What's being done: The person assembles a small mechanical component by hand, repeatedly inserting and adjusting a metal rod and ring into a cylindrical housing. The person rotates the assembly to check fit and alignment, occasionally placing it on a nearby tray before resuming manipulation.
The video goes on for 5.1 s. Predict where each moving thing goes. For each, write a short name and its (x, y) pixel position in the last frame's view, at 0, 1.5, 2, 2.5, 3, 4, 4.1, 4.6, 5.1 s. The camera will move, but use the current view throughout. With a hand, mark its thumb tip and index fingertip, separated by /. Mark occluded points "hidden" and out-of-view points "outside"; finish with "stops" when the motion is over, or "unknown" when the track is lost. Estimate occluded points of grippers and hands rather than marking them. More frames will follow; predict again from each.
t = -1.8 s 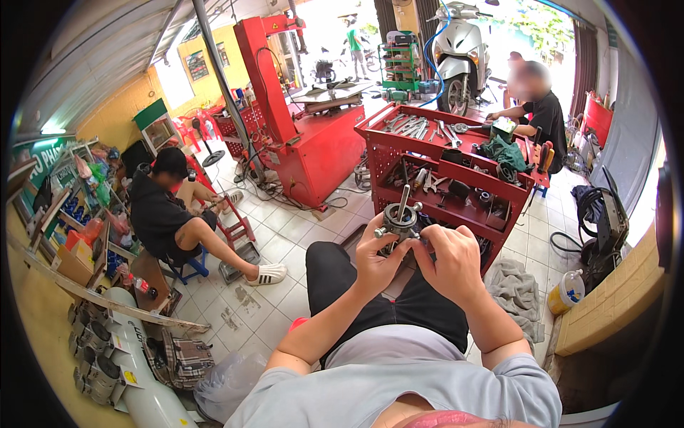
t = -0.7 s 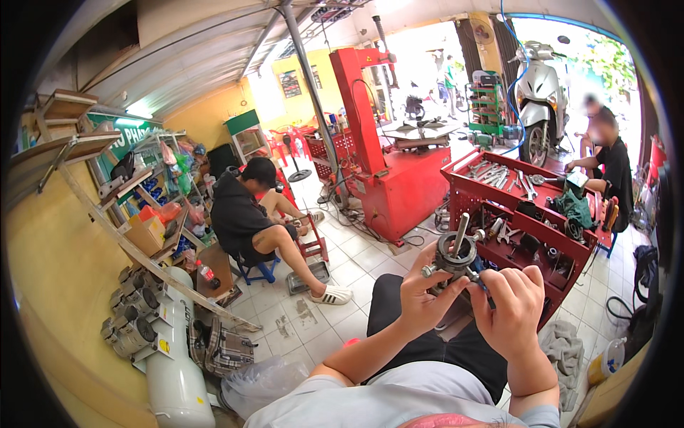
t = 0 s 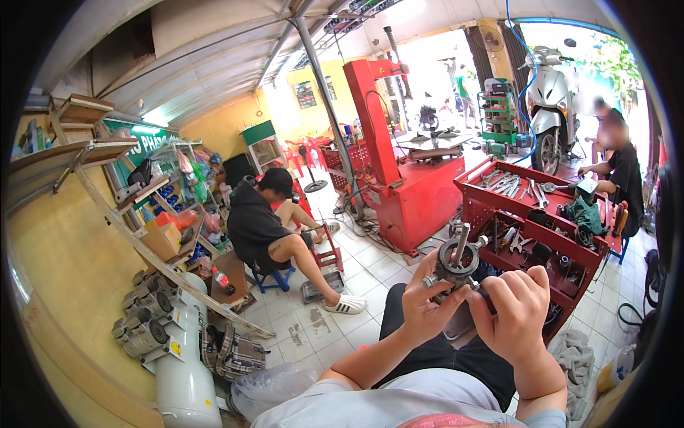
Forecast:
cylindrical metal puller assembly with ring and rod: (454, 267) (476, 274) (476, 282) (473, 280) (472, 275) (466, 287) (465, 289) (464, 288) (468, 293)
left hand: (467, 292)/(462, 281) (484, 297)/(485, 281) (484, 305)/(485, 293) (478, 300)/(478, 289) (478, 294)/(477, 280) (472, 301)/(467, 278) (472, 302)/(467, 285) (472, 302)/(466, 292) (475, 304)/(468, 299)
right hand: (474, 294)/(489, 288) (486, 293)/(499, 282) (490, 302)/(502, 298) (485, 301)/(495, 293) (486, 296)/(494, 287) (478, 312)/(489, 310) (477, 312)/(489, 310) (478, 311)/(489, 307) (482, 314)/(491, 318)

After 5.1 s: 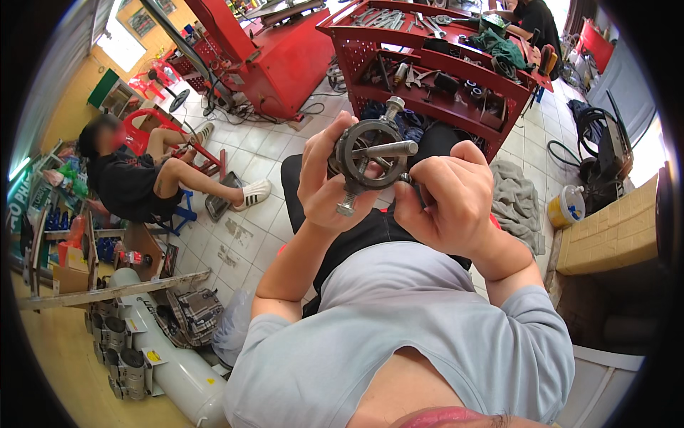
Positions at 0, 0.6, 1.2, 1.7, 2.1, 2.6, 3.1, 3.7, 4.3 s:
cylindrical metal puller assembly with ring and rod: (369, 155) (369, 149) (364, 135) (361, 134) (363, 140) (361, 137) (364, 140) (349, 123) (349, 120)
left hand: (386, 166)/(373, 163) (385, 168)/(364, 155) (383, 157)/(371, 153) (382, 152)/(368, 150) (385, 162)/(368, 161) (383, 155)/(367, 155) (384, 159)/(365, 153) (375, 152)/(355, 145) (376, 150)/(357, 142)
right hand: (403, 182)/(420, 186) (396, 180)/(416, 176) (389, 165)/(411, 173) (390, 167)/(408, 164) (391, 177)/(403, 176) (385, 168)/(406, 170) (388, 178)/(402, 157) (389, 173)/(390, 137) (393, 166)/(388, 138)

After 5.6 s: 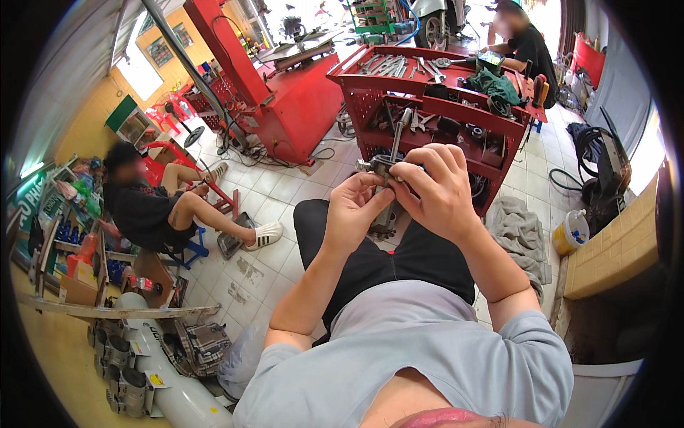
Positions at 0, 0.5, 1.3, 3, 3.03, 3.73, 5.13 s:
cylindrical metal puller assembly with ring and rod: (384, 180) (390, 183) (389, 183) (388, 182) (387, 182) (388, 182) (385, 196)
left hand: (390, 193)/(386, 181) (399, 195)/(392, 185) (399, 196)/(372, 182) (400, 195)/(368, 181) (399, 195)/(368, 181) (401, 195)/(370, 182) (408, 210)/(399, 186)
right hand: (399, 182)/(398, 169) (399, 175)/(406, 169) (407, 187)/(411, 177) (409, 183)/(412, 166) (409, 183)/(413, 166) (406, 179)/(414, 177) (403, 186)/(409, 185)

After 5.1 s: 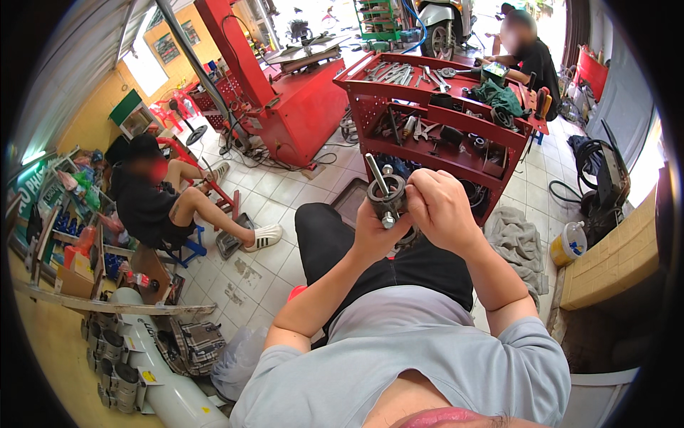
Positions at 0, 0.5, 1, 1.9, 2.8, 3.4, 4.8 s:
cylindrical metal puller assembly with ring and rod: (389, 201) (389, 202) (390, 204) (386, 193) (381, 182) (373, 184) (377, 179)
left hand: (411, 216)/(403, 192) (411, 218)/(403, 193) (413, 226)/(403, 195) (406, 209)/(394, 184) (375, 173)/(387, 179) (371, 169)/(380, 184) (374, 172)/(382, 187)
right hand: (408, 192)/(414, 191) (415, 201)/(417, 189) (416, 206)/(419, 197) (413, 190)/(410, 173) (381, 161)/(376, 161) (382, 192)/(386, 187) (387, 250)/(388, 247)

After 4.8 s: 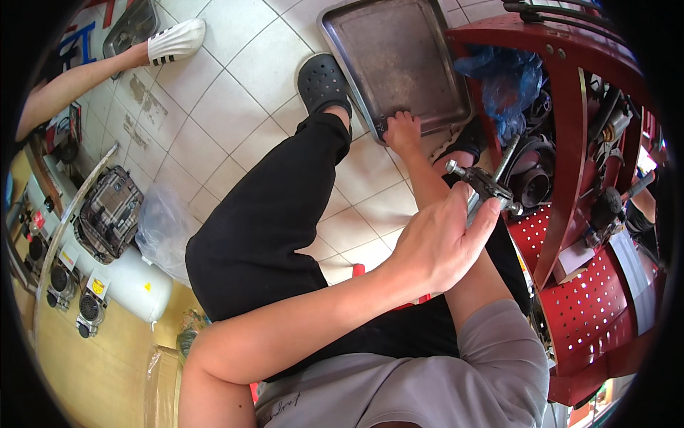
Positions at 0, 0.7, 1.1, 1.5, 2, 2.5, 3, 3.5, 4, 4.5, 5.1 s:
cylindrical metal puller assembly with ring and rod: (481, 195) (482, 197) (482, 200) (477, 196) (462, 192) (477, 142) (434, 403) outside outside outside outside
steel bolt: hidden hidden hidden hidden (398, 113) (524, 109) outside outside outside outside outside
left hand: (495, 201)/(467, 214) (494, 204)/(470, 213) (496, 204)/(469, 219) (476, 189)/(467, 213) (450, 154)/(473, 175) (480, 108)/(488, 126) (457, 416)/(458, 401) outside outside outside outside
right hand: (386, 130)/(390, 124) (388, 131)/(390, 128) (395, 125)/(396, 125) (399, 123)/(400, 123) (393, 102)/(389, 103) (535, 116)/(523, 99) outside outside outside outside outside

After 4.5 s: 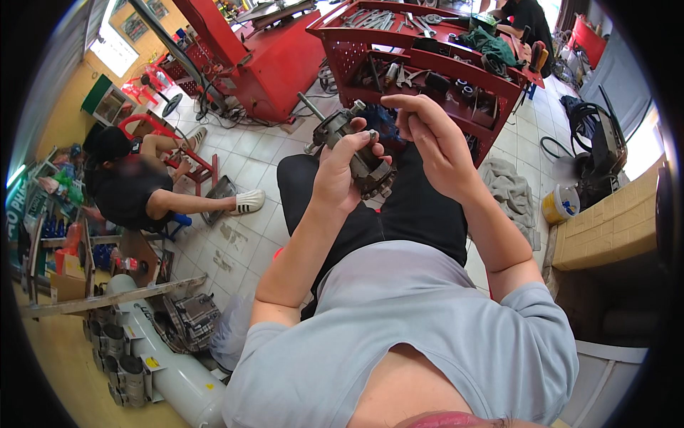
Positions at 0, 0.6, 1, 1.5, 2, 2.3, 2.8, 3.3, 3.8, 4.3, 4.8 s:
cylindrical metal puller assembly with ring and rod: (353, 150) (342, 158) (336, 158) (333, 158) (331, 159) (331, 158) (339, 160) (343, 161) (346, 163) (351, 162) (353, 163)
steel bolt: (376, 138) (365, 144) (363, 144) (363, 143) (360, 144) (359, 143) (365, 146) (375, 133) (384, 125) (388, 122) (398, 124)
small steel nut: (373, 135) (355, 140) (350, 136) (347, 136) (343, 135) (345, 136) (356, 141) (352, 144) (348, 146) hidden hidden
left hand: (358, 133)/(361, 122) (348, 139)/(346, 131) (341, 138)/(337, 130) (338, 137)/(334, 128) (336, 138)/(327, 130) (340, 139)/(330, 132) (351, 146)/(341, 136) (359, 147)/(353, 136) (340, 143)/(346, 140) (341, 137)/(351, 139) (348, 140)/(357, 142)
right hand: (405, 125)/(391, 105) (387, 157)/(370, 137) (383, 163)/(381, 150) (380, 157)/(382, 141) (372, 156)/(377, 141) (373, 155)/(374, 138) (375, 152)/(378, 148) (387, 129)/(380, 140) (389, 124)/(383, 131) (395, 113)/(386, 126) (379, 122)/(390, 139)

